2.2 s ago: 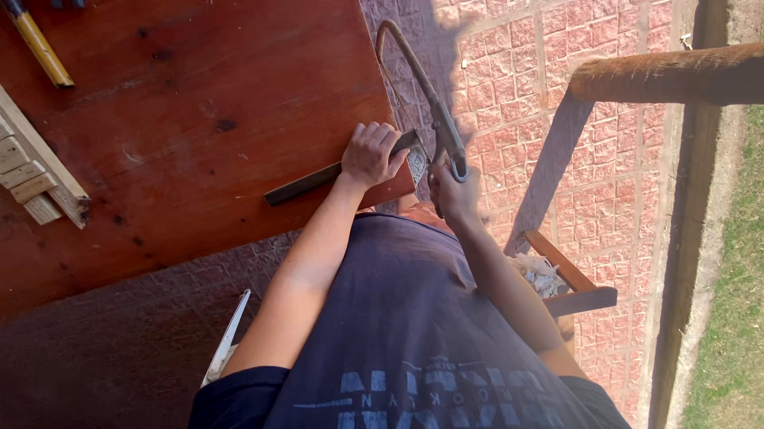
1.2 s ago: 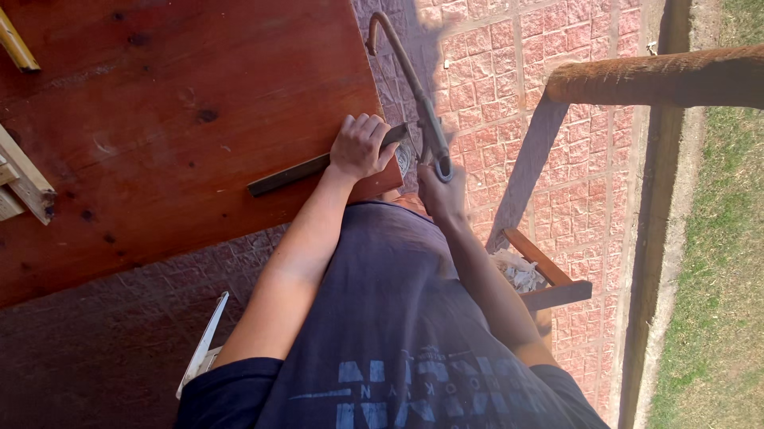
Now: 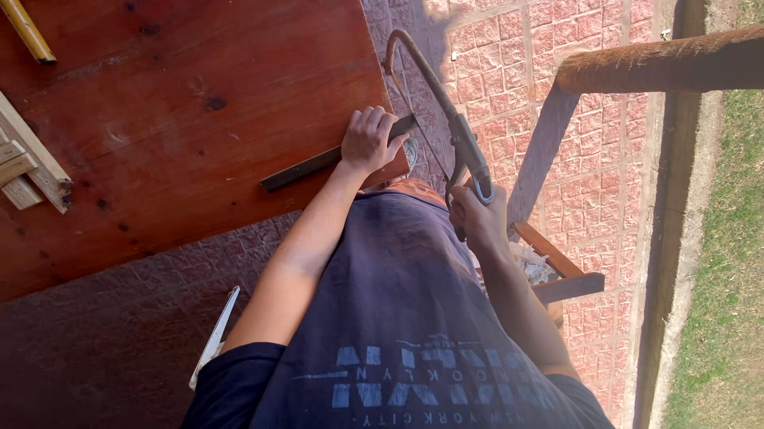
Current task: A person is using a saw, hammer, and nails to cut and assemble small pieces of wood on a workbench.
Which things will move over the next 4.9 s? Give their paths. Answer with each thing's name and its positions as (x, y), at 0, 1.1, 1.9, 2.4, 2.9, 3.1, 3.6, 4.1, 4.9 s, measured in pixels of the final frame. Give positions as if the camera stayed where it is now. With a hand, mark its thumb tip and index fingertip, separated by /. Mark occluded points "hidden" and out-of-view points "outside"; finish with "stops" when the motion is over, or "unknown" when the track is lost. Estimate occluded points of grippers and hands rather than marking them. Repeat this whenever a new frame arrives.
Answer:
hacksaw: (456, 122) (452, 119) (454, 122) (447, 134) (427, 86) (440, 107) (455, 134) (425, 90) (452, 104)
right hand: (453, 186)/(462, 206) (449, 194)/(454, 213) (445, 185)/(449, 203) (450, 204)/(454, 222) (422, 145)/(425, 161) (442, 178)/(446, 197) (458, 203)/(461, 224) (432, 160)/(434, 177) (448, 165)/(455, 183)

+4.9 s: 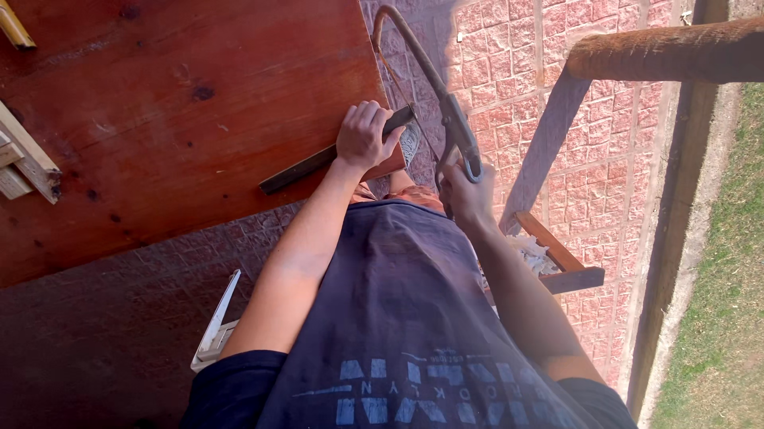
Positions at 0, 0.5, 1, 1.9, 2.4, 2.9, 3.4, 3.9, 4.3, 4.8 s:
hacksaw: (445, 100) (443, 121) (420, 80) (444, 131) (426, 87) (410, 55) (419, 85) (443, 126) (407, 69) (446, 127)
right hand: (439, 165)/(446, 185) (441, 192)/(443, 210) (425, 150)/(426, 165) (442, 205)/(444, 220) (426, 157)/(427, 172) (411, 126)/(410, 139) (421, 157)/(422, 174) (450, 203)/(451, 218) (418, 135)/(415, 146) (442, 200)/(448, 223)

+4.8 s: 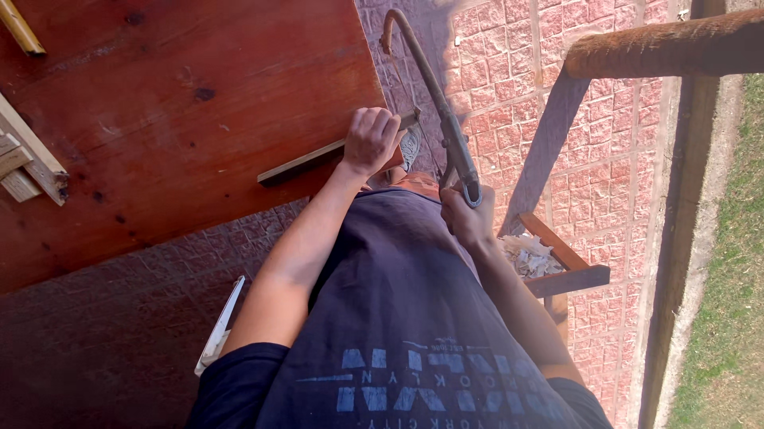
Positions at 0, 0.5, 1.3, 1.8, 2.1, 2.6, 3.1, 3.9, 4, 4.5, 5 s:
hacksaw: (446, 117) (431, 113) (424, 93) (414, 84) (418, 94) (422, 95) (421, 94) (418, 90) (421, 103) (422, 101) (412, 79)
dark wooden strip: (338, 149) (329, 145) stops
left hand: (402, 127)/(395, 117) (391, 129)/(382, 120) (391, 148)/(384, 141) (396, 128)/(386, 113) (391, 120)/(379, 112) (392, 120)/(379, 112) (389, 127)/(384, 115) (390, 125)/(386, 111) (388, 128)/(386, 114) (392, 126)/(386, 115) (391, 137)/(388, 126)
right hand: (444, 190)/(451, 213) (426, 193)/(431, 207) (418, 166)/(421, 181) (416, 157)/(423, 173) (419, 175)/(424, 190) (428, 174)/(434, 192) (418, 169)/(423, 185) (423, 168)/(428, 184) (421, 173)/(425, 188) (419, 168)/(420, 180) (412, 152)/(417, 168)

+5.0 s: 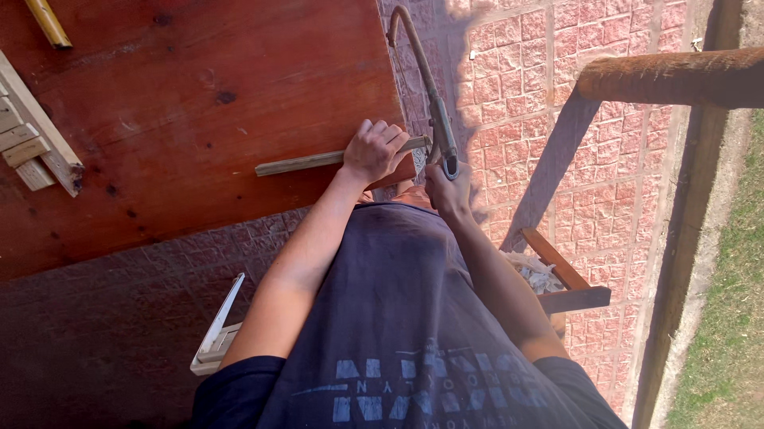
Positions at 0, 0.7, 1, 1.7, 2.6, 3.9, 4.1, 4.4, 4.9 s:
hacksaw: (433, 98) (469, 77) (510, 88) (445, 128) (447, 120) stops
left hand: (406, 151)/(404, 140) (403, 144)/(405, 131) stops
right hand: (427, 169)/(432, 184) (450, 156)/(459, 177) (480, 174)/(491, 192) (439, 202)/(444, 219) (440, 195)/(444, 214) (445, 201)/(447, 216) stops

